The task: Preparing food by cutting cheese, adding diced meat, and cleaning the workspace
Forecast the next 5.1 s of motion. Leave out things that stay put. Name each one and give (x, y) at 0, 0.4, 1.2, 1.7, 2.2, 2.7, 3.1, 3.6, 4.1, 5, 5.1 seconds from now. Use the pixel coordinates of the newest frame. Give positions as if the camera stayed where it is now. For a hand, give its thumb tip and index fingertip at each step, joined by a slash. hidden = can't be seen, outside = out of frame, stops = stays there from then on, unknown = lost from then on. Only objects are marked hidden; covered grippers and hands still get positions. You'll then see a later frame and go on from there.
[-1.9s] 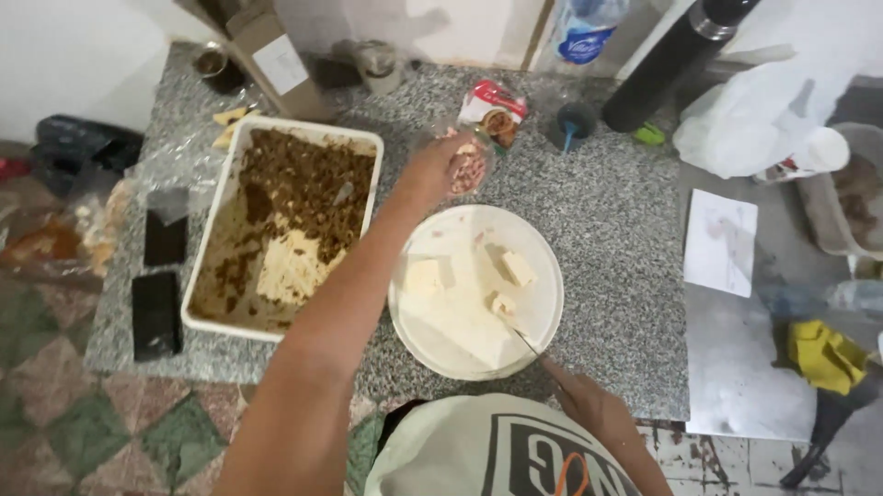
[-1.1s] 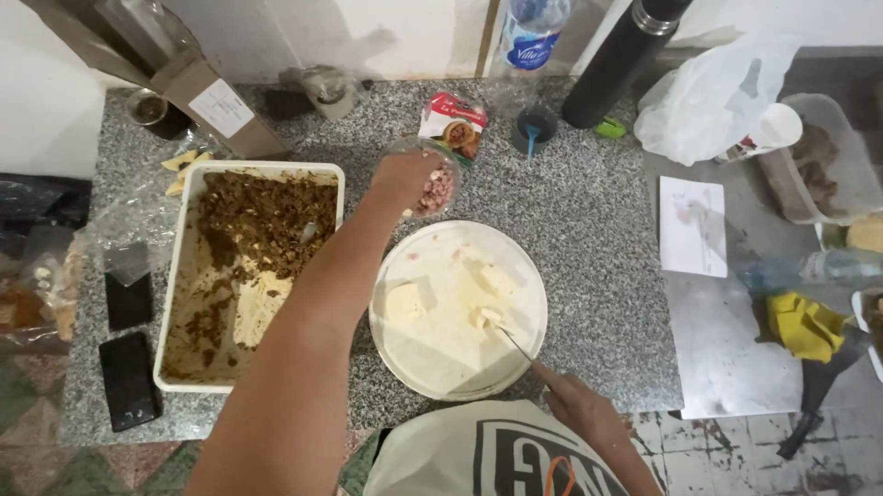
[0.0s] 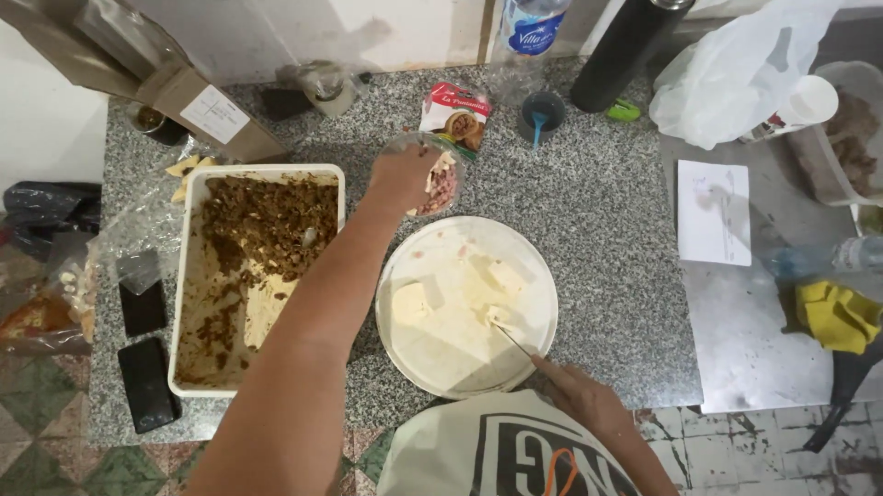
left hand: (427, 196)/(438, 149) (414, 179)/(436, 159) (436, 177)/(430, 134) (431, 213)/(435, 189) (424, 199)/(428, 168) (417, 174)/(438, 149) (427, 199)/(445, 185) (421, 167)/(423, 168) (405, 173)/(435, 148) (407, 181)/(429, 158) (419, 173)/(441, 152)

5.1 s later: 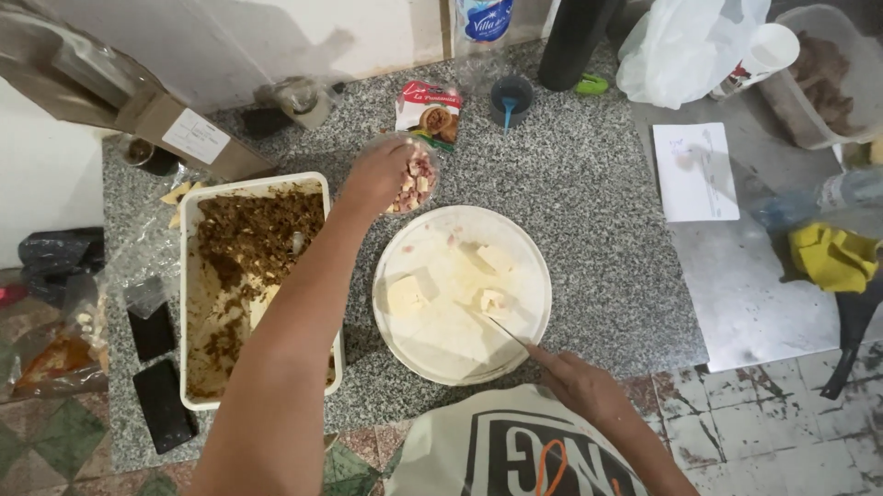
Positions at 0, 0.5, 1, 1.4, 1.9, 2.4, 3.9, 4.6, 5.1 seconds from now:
bunch of small cheese pieces: (491, 300) (491, 300) (494, 302) (496, 303) (473, 289) (397, 167) hidden hidden hidden
left hand: (398, 168)/(417, 145) (406, 177)/(401, 176) (482, 314)/(514, 312) (478, 308)/(496, 310) (485, 291)/(492, 280) (385, 186)/(400, 163) (377, 187)/(392, 170) (426, 231)/(431, 224) (459, 280)/(462, 290)
right hand: (546, 378)/(531, 346) (552, 374)/(537, 343) (552, 359)/(531, 327) (569, 376)/(550, 345) (571, 383)/(555, 351) (564, 383)/(552, 352) (561, 389)/(546, 358) (561, 385)/(547, 354) (565, 383)/(550, 352)

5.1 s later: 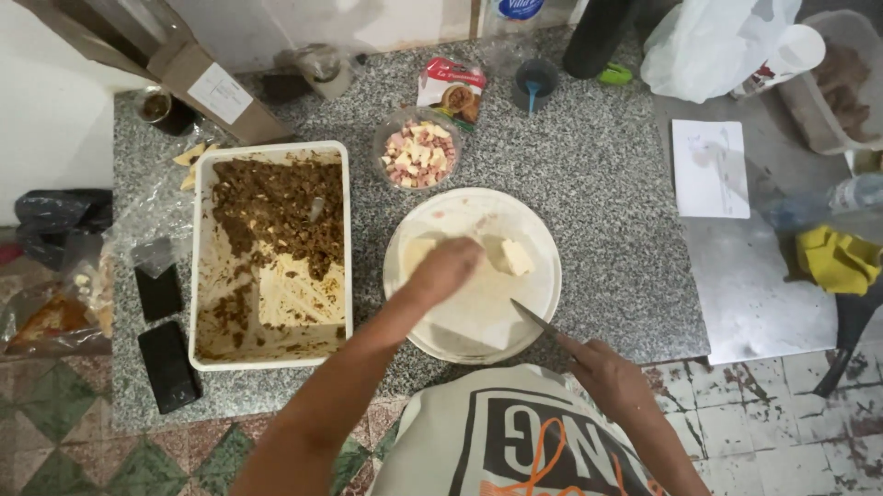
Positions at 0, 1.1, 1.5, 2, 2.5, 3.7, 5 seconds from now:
kitchen knife: (549, 329) (552, 326) (526, 299) (513, 299) (511, 291) (509, 304) (538, 288)
pale cheese block: (516, 256) (498, 257) (490, 265) (489, 268) (485, 271) (485, 272) (494, 272)
left hand: (476, 257)/(478, 267) (498, 275)/(492, 251) (485, 279)/(479, 258) (488, 278)/(481, 261) (486, 282)/(479, 264) (488, 286)/(481, 272) (488, 274)/(490, 265)
right hand: (573, 365)/(560, 334) (568, 359)/(556, 328) (542, 331)/(537, 295) (523, 327)/(515, 298) (522, 329)/(514, 293) (518, 334)/(508, 295) (556, 325)/(539, 292)

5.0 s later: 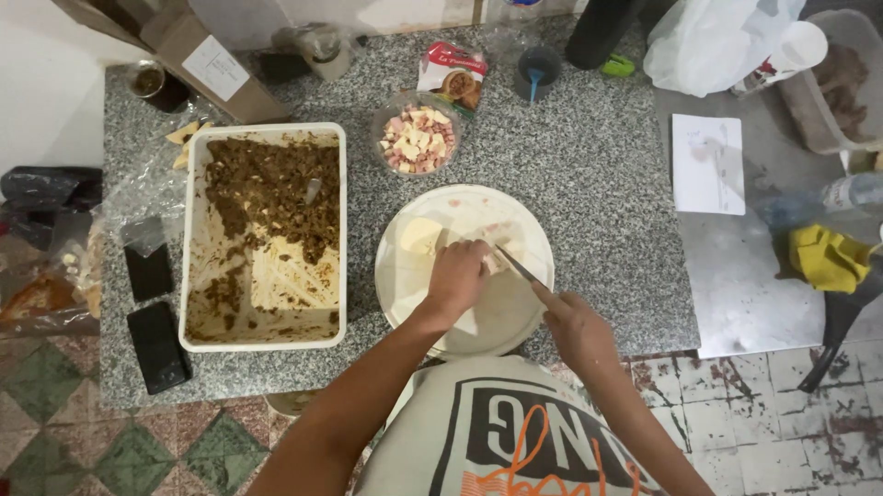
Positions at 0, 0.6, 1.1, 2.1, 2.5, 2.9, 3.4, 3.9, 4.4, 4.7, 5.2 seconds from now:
kitchen knife: (533, 280) (556, 303) (554, 301) (553, 305) (551, 304) (552, 304) (549, 304) (549, 303) (549, 303) (516, 301) (496, 292)
pale cheese block: (488, 262) (475, 269) (465, 275) (465, 275) (465, 275) (465, 275) (465, 275) (465, 275) (468, 274) (470, 273) (473, 269)
left hand: (482, 264)/(485, 255) (508, 266)/(520, 264) (429, 149)/(439, 141) (398, 135)/(419, 113) (403, 130)/(420, 125) (410, 126)/(414, 128) (398, 140)/(411, 143) (401, 144)/(410, 127) (479, 278)/(482, 254) (472, 283)/(468, 258) (481, 280)/(471, 261)
right hand: (549, 317)/(533, 284) (579, 338)/(566, 308) (570, 337)/(560, 310) (570, 339)/(560, 312) (569, 342)/(561, 311) (566, 340)/(560, 312) (569, 340)/(560, 310) (563, 339)/(555, 307) (568, 336)/(561, 306) (525, 338)/(518, 302) (512, 325)/(501, 290)

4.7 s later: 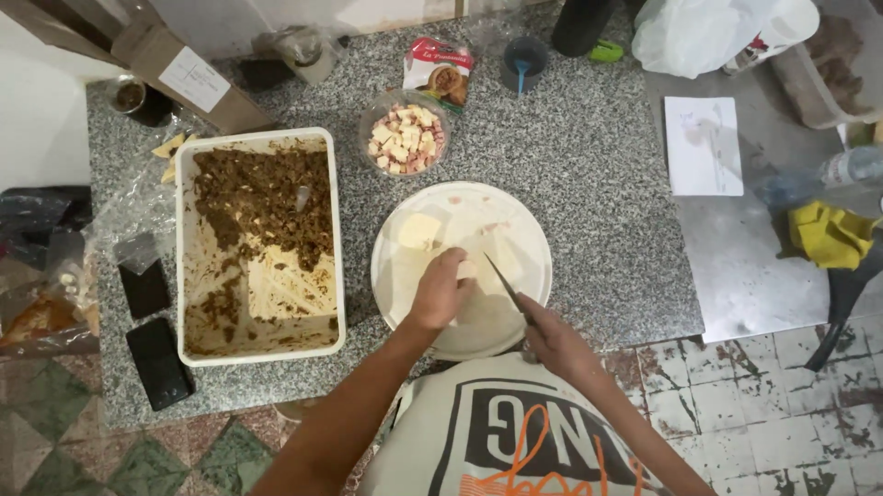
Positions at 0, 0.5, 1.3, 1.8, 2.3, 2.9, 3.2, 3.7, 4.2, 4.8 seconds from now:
kitchen knife: (515, 296) (494, 287) (491, 290) (488, 293) (493, 293) (487, 300) (486, 305) (516, 305) (536, 320) (555, 308)
left hand: (470, 280)/(464, 255) (479, 276)/(467, 258) (468, 281)/(461, 267) (470, 280)/(460, 270) (465, 280)/(461, 268) (463, 281)/(458, 272) (466, 282)/(460, 267) (477, 286)/(492, 252) (459, 227)/(461, 208) (402, 144)/(424, 117)
right hand: (526, 332)/(517, 296) (512, 320)/(500, 285) (510, 329)/(497, 290) (509, 328)/(492, 292) (515, 328)/(498, 290) (507, 334)/(491, 299) (505, 333)/(488, 297) (546, 331)/(524, 304) (566, 348)/(542, 320) (591, 342)/(569, 315)

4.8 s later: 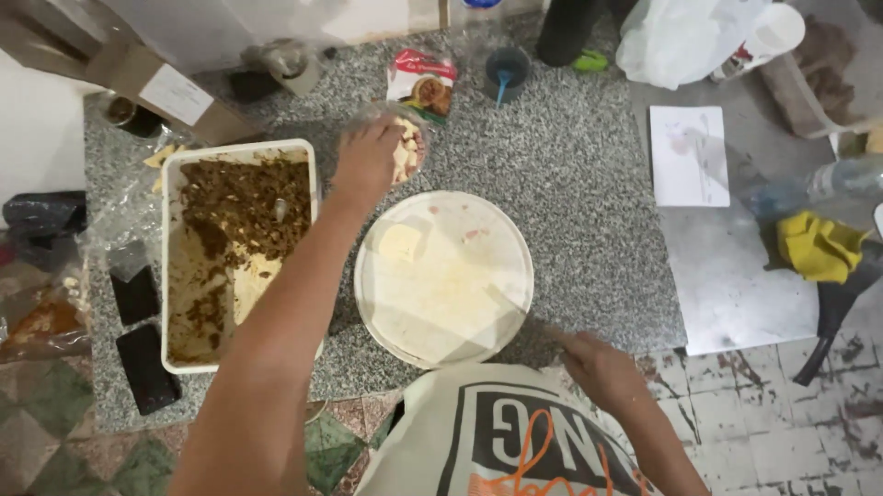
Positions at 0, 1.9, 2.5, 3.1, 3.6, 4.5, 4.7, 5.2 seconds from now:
kitchen knife: (531, 320) (584, 267) (591, 281) stops
round white plate: (444, 280) (444, 280) (449, 263) (523, 224) (591, 161) (586, 173) stops
clear tub of diced ham and cheese: (389, 146) (389, 146) (389, 146) (389, 146) (389, 146) (397, 145) (415, 179) (428, 236)
pale cheese block: (400, 244) (400, 244) (406, 269) (459, 224) (615, 127) (599, 133) stops
left hand: (379, 156)/(402, 130) (562, 391)/(593, 303) (408, 282)/(409, 255) (465, 227)/(458, 207) (607, 134)/(616, 108) (418, 169)/(402, 109) (428, 168)/(428, 145) (435, 248)/(446, 197)
right hand: (568, 355)/(546, 327) (555, 303)/(566, 272) (516, 293)/(519, 282) (608, 255)/(603, 245) (673, 213)/(667, 200) (613, 297)/(609, 277) (597, 306)/(594, 284) (517, 289)/(507, 266)

